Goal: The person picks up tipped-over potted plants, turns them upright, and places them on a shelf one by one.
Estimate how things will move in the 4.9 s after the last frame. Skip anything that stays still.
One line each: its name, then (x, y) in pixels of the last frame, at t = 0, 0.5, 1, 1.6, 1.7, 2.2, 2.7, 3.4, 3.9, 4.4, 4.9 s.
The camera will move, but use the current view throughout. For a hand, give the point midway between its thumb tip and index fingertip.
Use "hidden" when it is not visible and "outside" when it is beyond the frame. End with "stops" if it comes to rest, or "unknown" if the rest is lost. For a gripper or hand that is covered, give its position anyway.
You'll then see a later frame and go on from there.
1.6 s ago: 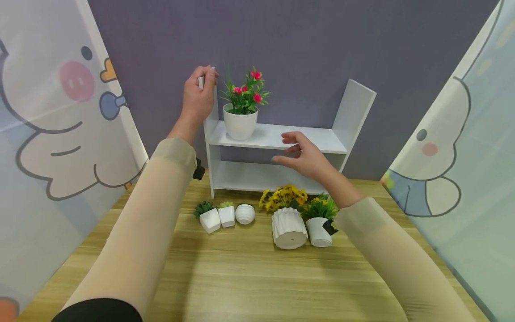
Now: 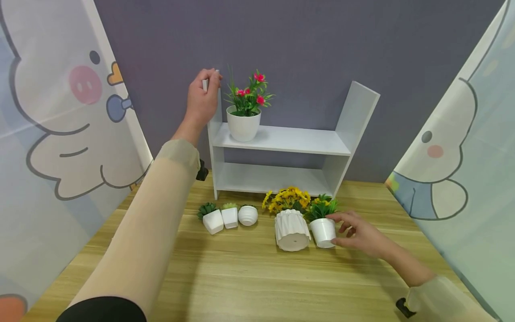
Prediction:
yellow flowers in a small smooth white pot: (323, 225) (323, 225) (324, 226) (324, 226) (325, 226) (329, 227) (332, 227) (332, 228) (333, 225) stops

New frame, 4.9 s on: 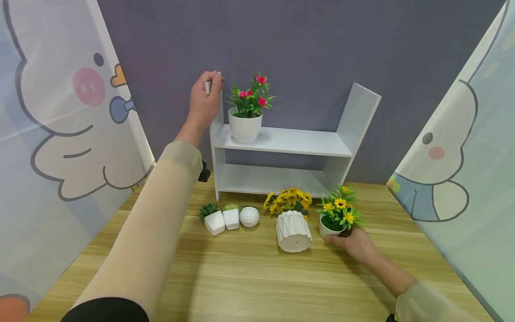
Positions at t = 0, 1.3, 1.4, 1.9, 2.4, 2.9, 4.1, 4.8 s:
yellow flowers in a small smooth white pot: (334, 224) (323, 200) (320, 197) (315, 179) (311, 155) (303, 140) (291, 129) (290, 127)
right hand: (335, 230) (325, 208) (322, 205) (317, 190) (316, 169) (305, 146) (293, 138) (294, 131)

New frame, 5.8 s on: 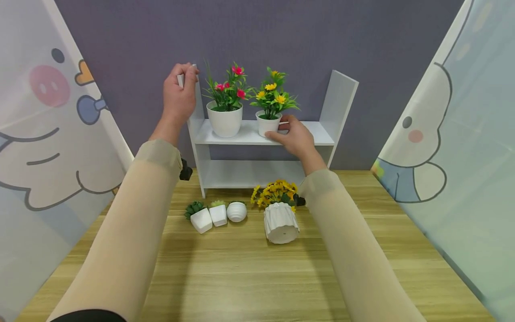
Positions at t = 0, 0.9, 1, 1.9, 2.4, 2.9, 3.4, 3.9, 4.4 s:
right hand: (273, 124) (274, 125) (274, 125) (298, 163) (300, 208) (294, 222) (291, 218) (286, 218) (288, 223)

